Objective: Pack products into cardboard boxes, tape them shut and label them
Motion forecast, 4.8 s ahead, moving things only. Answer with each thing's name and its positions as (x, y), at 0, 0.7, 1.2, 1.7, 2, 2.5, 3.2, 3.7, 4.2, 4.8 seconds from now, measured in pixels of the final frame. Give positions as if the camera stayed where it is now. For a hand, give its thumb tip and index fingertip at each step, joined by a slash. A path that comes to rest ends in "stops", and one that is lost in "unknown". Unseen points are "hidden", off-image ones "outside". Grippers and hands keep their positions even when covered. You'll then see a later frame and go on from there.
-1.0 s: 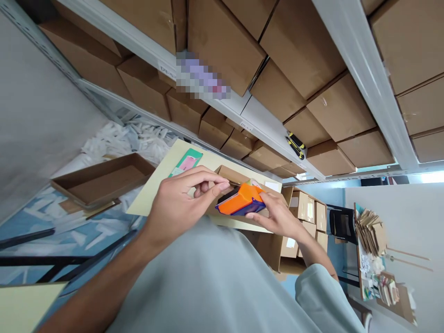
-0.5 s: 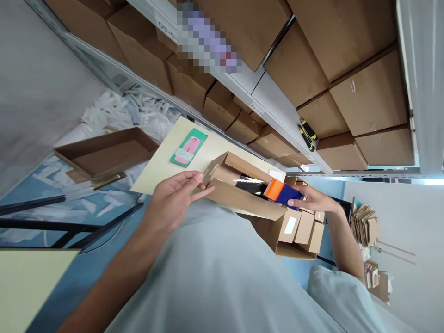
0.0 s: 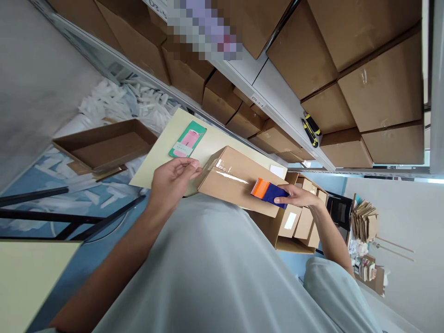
orange and blue tape dispenser: (270, 193) (268, 194) (269, 196) (268, 197) (269, 198) (270, 195) (269, 195) (271, 199) (313, 230) (276, 212)
left hand: (206, 163)/(196, 165) (211, 163)/(215, 154) (213, 165)/(219, 158) (212, 165)/(222, 153) (211, 164)/(224, 158) (214, 161)/(231, 154) (222, 160)/(218, 160) (225, 166)/(220, 157) (231, 172)/(218, 155) (229, 172)/(217, 158)
right hand: (273, 204)/(276, 200) (272, 206)/(276, 203) (274, 207)/(275, 204) (272, 208)/(274, 205) (272, 207)/(275, 205) (274, 204)/(277, 204) (275, 205)/(277, 206) (278, 211)/(285, 211) (317, 239)/(317, 241) (281, 219)/(282, 219)

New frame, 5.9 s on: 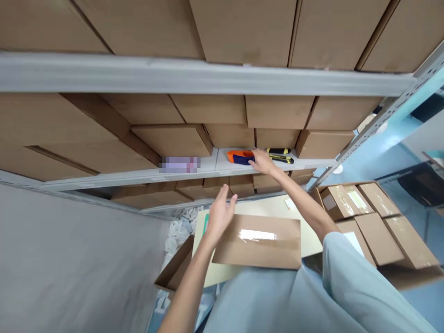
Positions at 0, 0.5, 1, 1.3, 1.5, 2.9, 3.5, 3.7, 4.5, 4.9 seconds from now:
long cardboard box: (258, 241) (257, 237) (260, 243) (256, 238) (255, 213) (251, 219) (247, 222) (248, 222) (254, 217) (254, 217)
left hand: (234, 196)/(231, 185) (239, 231)/(233, 226) (238, 226)/(237, 230) (232, 239)/(227, 231) (227, 245)/(222, 236) (205, 239)/(217, 238) (226, 238)/(220, 222) (229, 240)/(221, 224) (171, 244)/(190, 224) (160, 247)/(191, 226)
right hand: (254, 162)/(253, 153) (290, 233)/(300, 225) (305, 227)/(290, 229) (285, 237)/(293, 220) (283, 240)/(290, 226) (292, 226)/(287, 226) (277, 221)/(281, 210) (279, 224)/(284, 210) (185, 269)/(184, 257) (182, 264)/(185, 264)

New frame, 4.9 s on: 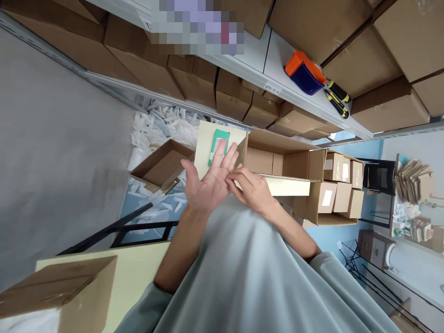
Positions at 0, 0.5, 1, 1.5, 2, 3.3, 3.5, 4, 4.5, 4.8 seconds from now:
long cardboard box: (281, 155) (278, 160) (274, 160) (271, 167) (223, 233) outside outside outside outside outside
left hand: (203, 152)/(228, 140) (230, 162)/(207, 149) (243, 149)/(235, 142) (255, 178)/(242, 184) (194, 322)/(193, 302) outside outside outside outside unknown
right hand: (228, 179)/(225, 180) (285, 163)/(283, 164) (300, 164)/(297, 170) (303, 169)/(297, 170) (253, 225)/(247, 224) outside outside outside outside unknown

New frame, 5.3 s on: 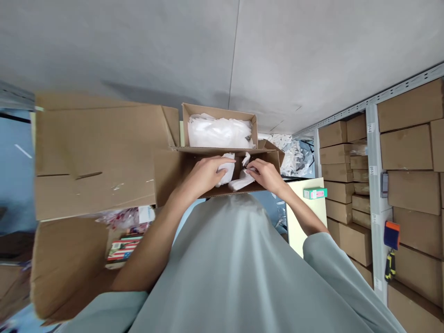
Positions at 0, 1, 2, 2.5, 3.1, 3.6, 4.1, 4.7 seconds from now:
long cardboard box: (221, 175) (222, 168) (220, 169) (219, 173) (297, 215) (341, 242) (344, 244) (356, 247)
green and pink product box: (315, 193) (315, 193) (315, 193) (315, 193) (315, 193) (315, 193) (315, 193) (328, 194)
small wad of white packing strips: (234, 173) (230, 160) (228, 169) (228, 172) (292, 211) (325, 241) (321, 239) (321, 239)
wad of white packing strips: hidden (217, 134) (216, 169) (207, 167) (283, 199) (327, 227) stops
left hand: (225, 169)/(236, 162) (210, 141)/(209, 141) (190, 176)/(202, 164) (167, 187)/(153, 202) (274, 210)/(264, 213) (334, 224)/(328, 221) (334, 208)/(329, 200) (334, 202)/(328, 196)
right hand: (246, 172)/(244, 171) (221, 138)/(210, 133) (235, 176)/(230, 162) (277, 182)/(275, 184) (326, 246)/(319, 246) (348, 283)/(341, 283) (365, 290)/(353, 290) (375, 287)/(363, 286)

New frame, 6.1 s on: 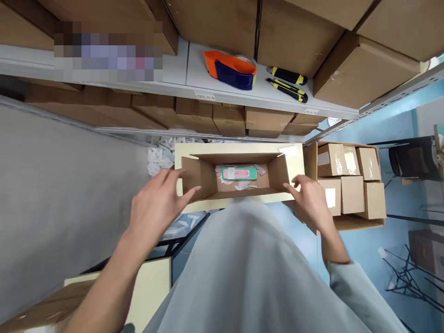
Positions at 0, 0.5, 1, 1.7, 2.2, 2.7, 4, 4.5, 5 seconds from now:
long cardboard box: (237, 176) (237, 175) (120, 312) outside outside outside outside outside outside
green and pink product box: (239, 173) (237, 175) (141, 290) outside outside outside outside outside outside
small wad of white packing strips: (244, 185) (245, 185) (183, 262) outside outside outside outside hidden hidden
wad of white packing strips: (221, 175) (221, 179) (119, 324) outside outside hidden hidden hidden hidden
left hand: (196, 184)/(189, 174) (190, 197)/(188, 199) outside outside outside outside outside outside outside
right hand: (283, 183)/(288, 185) (286, 183)/(287, 187) (192, 253)/(207, 248) outside outside outside outside outside outside

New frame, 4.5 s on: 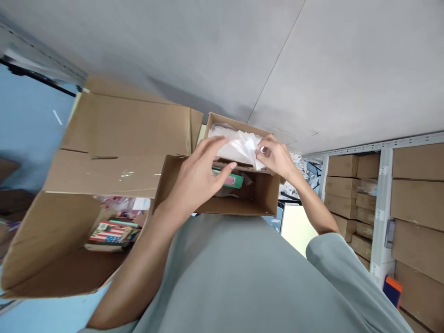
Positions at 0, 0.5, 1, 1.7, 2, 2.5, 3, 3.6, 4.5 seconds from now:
long cardboard box: (222, 189) (221, 189) (223, 189) (249, 211) (282, 250) (330, 313) (336, 295) (328, 287) (324, 283)
green and pink product box: (230, 179) (232, 183) (233, 187) (240, 209) (275, 244) (324, 311) (329, 295) (332, 292) hidden
thick wad of white packing strips: (246, 148) (229, 190) (220, 189) (228, 210) (269, 245) (322, 305) (329, 287) (329, 283) hidden
left hand: (232, 163)/(231, 143) (219, 189)/(227, 176) (164, 195)/(153, 187) (190, 218)/(191, 221) (245, 239)/(242, 238) (323, 284)/(316, 276) (339, 269)/(332, 259) (321, 286)/(324, 276) (332, 270)/(326, 262)
right hand: (257, 152)/(257, 153) (241, 186)/(238, 189) (275, 197)/(278, 198) (291, 234)/(289, 239) (313, 289)/(303, 288) outside outside/(328, 332) (324, 320)/(323, 314) (326, 305)/(323, 301)

